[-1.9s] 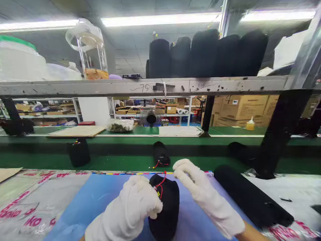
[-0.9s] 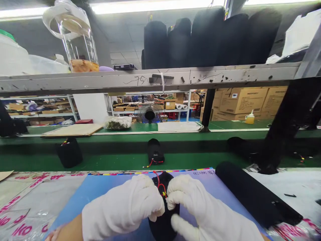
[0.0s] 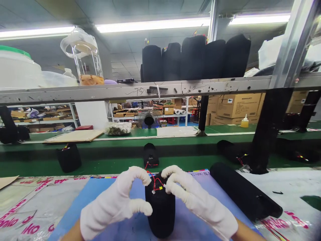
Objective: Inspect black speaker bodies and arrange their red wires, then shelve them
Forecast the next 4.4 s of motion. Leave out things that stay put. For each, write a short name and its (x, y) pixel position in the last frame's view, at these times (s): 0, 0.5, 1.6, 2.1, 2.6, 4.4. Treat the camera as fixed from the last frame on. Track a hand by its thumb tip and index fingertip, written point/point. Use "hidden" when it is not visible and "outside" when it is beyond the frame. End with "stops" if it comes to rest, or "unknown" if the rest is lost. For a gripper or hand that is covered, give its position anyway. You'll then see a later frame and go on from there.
black speaker body with red wires: (160, 206) (157, 198) (114, 153) stops
black speaker body with red wires: (150, 156) (150, 156) (157, 150) (255, 176) hidden (257, 189)
black speaker body with red wires: (243, 191) (243, 191) (243, 191) (243, 191) (222, 191) (159, 195)
left hand: (151, 211)/(147, 185) (144, 167)/(141, 172) (103, 142)/(105, 151) (135, 160)/(131, 165) (147, 174)/(145, 181) (162, 201)/(148, 172)
right hand: (168, 186)/(169, 197) (173, 224)/(171, 173) (157, 145)/(160, 142) (255, 172)/(258, 159) (217, 174)/(217, 170) (163, 221)/(163, 176)

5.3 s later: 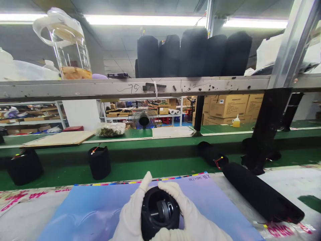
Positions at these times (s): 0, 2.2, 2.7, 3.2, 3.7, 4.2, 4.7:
black speaker body with red wires: (160, 214) (164, 206) (160, 221) (158, 217) (158, 221) (159, 223) (157, 213)
left hand: (160, 217)/(152, 182) (161, 216)/(143, 172) outside/(130, 195) unknown
right hand: (165, 235)/(158, 186) (167, 236)/(171, 182) outside/(181, 198) (168, 238)/(168, 230) (160, 239)/(166, 232) (173, 180)/(167, 180) (165, 198)/(159, 198)

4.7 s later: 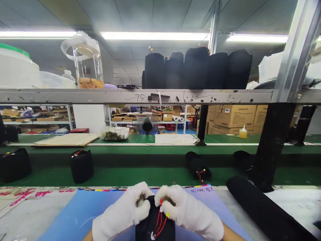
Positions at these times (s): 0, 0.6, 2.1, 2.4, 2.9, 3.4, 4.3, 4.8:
black speaker body with red wires: (266, 211) (266, 211) (266, 211) (266, 211) (266, 211) (250, 192) (167, 223) (168, 224)
black speaker body with red wires: (155, 221) (154, 220) (147, 221) (137, 183) (134, 161) stops
left hand: (148, 205)/(148, 206) (151, 199)/(146, 212) (157, 207)/(158, 202) (125, 161)/(130, 162) (123, 164)/(127, 168) (160, 199)/(157, 187) unknown
right hand: (165, 206)/(159, 206) (168, 190)/(161, 189) (173, 209)/(161, 197) (138, 193)/(152, 159) (153, 171)/(156, 152) (223, 170)/(241, 150) (171, 204)/(155, 194) (164, 204)/(152, 194)

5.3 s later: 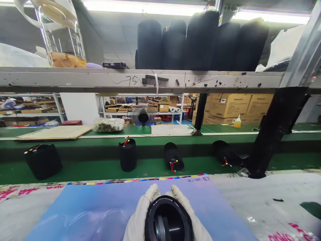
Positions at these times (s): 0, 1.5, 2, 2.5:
black speaker body with red wires: (169, 223) (171, 224) (167, 225) (161, 230)
left hand: (160, 214)/(153, 189) (162, 218)/(162, 187) (167, 223)/(165, 182) (161, 209)/(152, 181)
right hand: (178, 209)/(166, 190) outside/(168, 196) (184, 218)/(164, 193) (170, 207)/(173, 171)

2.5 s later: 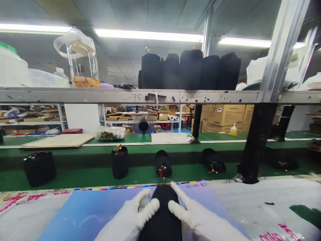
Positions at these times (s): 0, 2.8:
black speaker body with red wires: (161, 216) (169, 225)
left hand: (161, 204)/(153, 183) (167, 240)/outside
right hand: (169, 204)/(171, 174) outside/(167, 223)

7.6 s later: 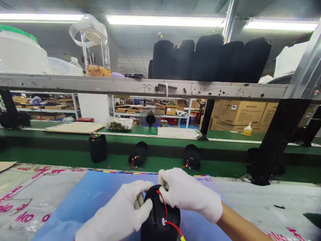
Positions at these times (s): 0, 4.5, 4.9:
black speaker body with red wires: (160, 216) (122, 151) (122, 151)
black speaker body with red wires: (138, 154) hidden (164, 199)

